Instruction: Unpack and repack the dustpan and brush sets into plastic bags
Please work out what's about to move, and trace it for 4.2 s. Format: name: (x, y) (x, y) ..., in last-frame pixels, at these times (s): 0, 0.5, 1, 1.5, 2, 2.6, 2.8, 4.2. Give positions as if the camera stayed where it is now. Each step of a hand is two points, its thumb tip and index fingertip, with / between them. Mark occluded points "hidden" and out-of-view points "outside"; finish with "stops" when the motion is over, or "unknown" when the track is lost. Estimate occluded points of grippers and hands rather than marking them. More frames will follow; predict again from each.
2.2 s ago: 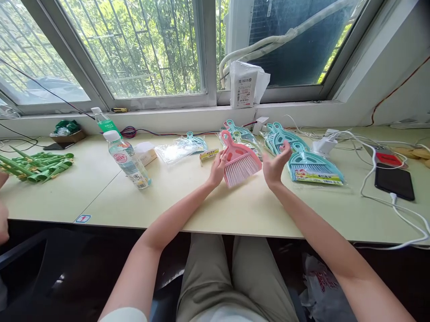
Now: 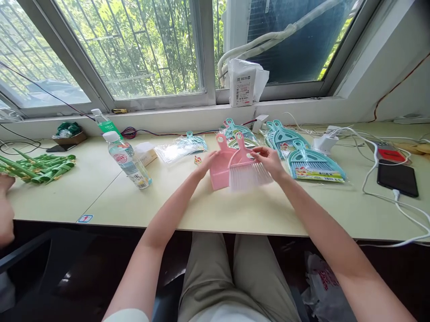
pink dustpan: (224, 167) (247, 185) (235, 172) (190, 142) (198, 147) (218, 155) (223, 157) (229, 152)
pink hand brush: (247, 168) (246, 185) (235, 172) (192, 141) (200, 147) (220, 155) (224, 154) (228, 151)
yellow-green label card: (200, 160) (200, 160) (200, 160) (202, 164) (202, 202) (229, 129) (220, 155) (231, 161)
left hand: (222, 152)/(224, 156) (244, 170)/(243, 174) (229, 156)/(231, 155) (184, 146)/(187, 146) (193, 147)/(192, 151) (212, 157)/(213, 155) (218, 159)/(219, 156) (226, 162)/(221, 145)
right hand: (250, 152)/(252, 153) (244, 167)/(240, 168) (249, 152)/(241, 159) (196, 176)/(195, 165) (216, 238)/(201, 205) (243, 145)/(229, 140) (225, 169)/(215, 162) (230, 164)/(229, 157)

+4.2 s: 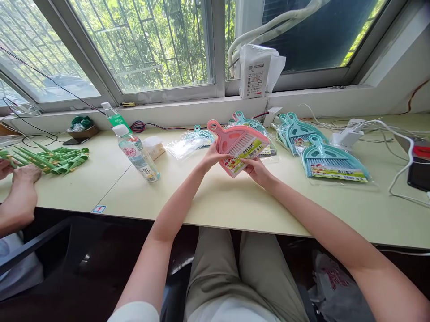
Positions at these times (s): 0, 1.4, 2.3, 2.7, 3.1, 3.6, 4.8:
pink dustpan: (239, 146) (232, 160) (244, 143) (253, 133) (247, 135) stops
pink hand brush: (239, 145) (233, 159) (244, 142) (253, 132) (247, 134) stops
yellow-green label card: (245, 156) (245, 155) (252, 149) (271, 136) (265, 140) (258, 144) (255, 145)
clear plastic bag: (181, 148) (195, 143) (229, 123) (253, 124) (248, 129) (246, 135) (247, 136)
left hand: (236, 157)/(231, 139) (199, 148)/(201, 150) (221, 139)/(207, 127) (245, 151)/(244, 144) (242, 152)/(247, 138) (242, 156)/(248, 154) (229, 135)/(226, 126)
right hand: (240, 159)/(239, 152) (239, 166)/(237, 160) (243, 154)/(244, 150) (252, 148)/(256, 147) (245, 156)/(247, 153) (239, 156)/(241, 155) (243, 151)/(244, 147)

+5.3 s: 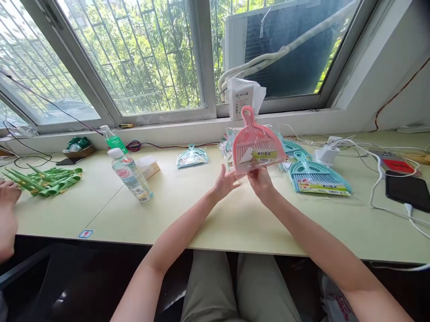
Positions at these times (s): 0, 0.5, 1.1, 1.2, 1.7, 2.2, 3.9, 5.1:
pink dustpan: (256, 146) (243, 160) (243, 160) (239, 161) (241, 157) (225, 161) (191, 153) (192, 154)
pink hand brush: (256, 146) (243, 159) (243, 159) (239, 161) (241, 156) (225, 160) (191, 152) (192, 154)
yellow-green label card: (259, 157) (245, 166) (246, 166) (243, 166) (245, 164) (230, 167) (193, 157) (194, 159)
clear plastic bag: (257, 148) (244, 162) (244, 163) (241, 164) (243, 160) (228, 165) (191, 155) (192, 156)
green dustpan: (259, 164) (259, 164) (259, 164) (259, 164) (259, 164) (259, 164) (259, 164) (226, 162)
green brush with grey bristles: (247, 163) (247, 163) (247, 163) (247, 163) (247, 163) (247, 163) (247, 163) (227, 165)
yellow-green label card: (251, 167) (251, 167) (251, 167) (251, 167) (251, 167) (251, 167) (251, 167) (229, 169)
clear plastic bag: (252, 172) (252, 172) (252, 172) (252, 172) (252, 172) (252, 172) (252, 172) (228, 165)
left hand: (229, 159)/(243, 159) (239, 173)/(230, 162) (239, 171)/(228, 160) (235, 170)/(229, 162) (239, 170)/(231, 164) (218, 168)/(216, 162) (186, 159)/(181, 157) (218, 165)/(215, 162)
right hand: (250, 159)/(253, 155) (236, 171)/(240, 169) (241, 169)/(243, 165) (241, 168)/(241, 166) (243, 169)/(243, 166) (247, 164)/(246, 162) (259, 167)/(264, 161) (234, 172)/(236, 174)

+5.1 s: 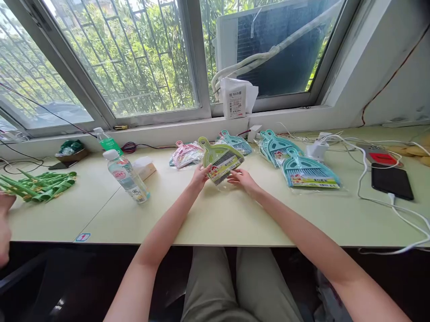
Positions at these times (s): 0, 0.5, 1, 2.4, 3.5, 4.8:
green dustpan: (220, 160) (225, 166) (240, 166) (210, 175) hidden (226, 172)
green brush with grey bristles: (222, 164) (226, 169) (242, 168) (254, 176) (254, 184) (227, 174)
yellow-green label card: (223, 167) (227, 170) (241, 167) (279, 160) stops
clear plastic bag: (222, 163) (218, 164) (171, 166) stops
left hand: (213, 164)/(210, 162) (209, 159)/(212, 167) (175, 166)/(168, 160) (200, 165)/(202, 171) unknown
right hand: (229, 170)/(231, 173) (232, 169)/(236, 166) (245, 168)/(249, 165) (251, 158)/(247, 166) (246, 165)/(247, 166) (248, 170)/(254, 164)

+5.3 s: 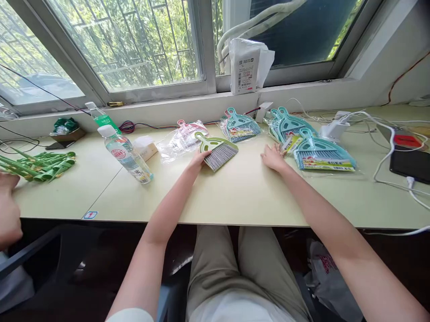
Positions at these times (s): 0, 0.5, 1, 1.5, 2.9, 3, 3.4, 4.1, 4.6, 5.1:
green dustpan: (218, 151) (217, 151) (231, 152) (229, 147) (237, 146) (238, 146) (237, 147) (229, 154) (236, 148) (239, 140)
green brush with grey bristles: (218, 154) (218, 154) (232, 155) (229, 149) (237, 147) (239, 147) (238, 148) (231, 155) (237, 149) (240, 141)
yellow-green label card: (289, 144) (240, 156) (236, 155) (230, 154) (244, 149) (245, 149) (242, 151) (235, 157) (241, 152) (244, 145)
clear plastic bag: (173, 148) (173, 148) (173, 148) (173, 148) (173, 148) (173, 148) (190, 151) (206, 131) (210, 127) (226, 114)
left hand: (212, 151)/(208, 146) (212, 151)/(209, 147) (224, 149)/(221, 148) (223, 156)/(219, 143) (209, 144)/(209, 138) (200, 145)/(198, 139) (200, 157)/(205, 150) (209, 144)/(215, 139) (214, 144)/(218, 140) (212, 133)/(206, 127)
right hand: (260, 154)/(264, 145) (238, 169)/(235, 158) unknown

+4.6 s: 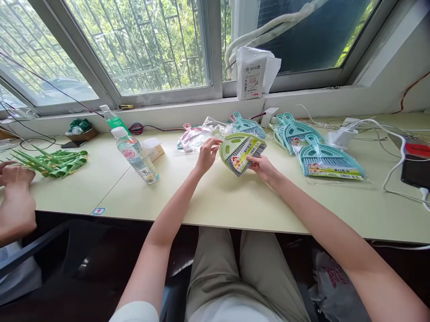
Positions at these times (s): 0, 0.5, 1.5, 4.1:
green dustpan: (241, 151) (244, 144) (251, 137) (251, 132)
green brush with grey bristles: (242, 152) (245, 145) (251, 139) (252, 133)
yellow-green label card: (246, 156) (249, 149) (261, 144) (253, 143)
clear plastic bag: (216, 131) (232, 118) (253, 131) (253, 133)
left hand: (219, 147)/(224, 143) (218, 136)/(212, 130) (237, 150)/(224, 143) (249, 136)/(255, 136)
right hand: (247, 157)/(246, 154) (247, 152)/(247, 150) (255, 153)/(256, 152) (250, 148)/(250, 145)

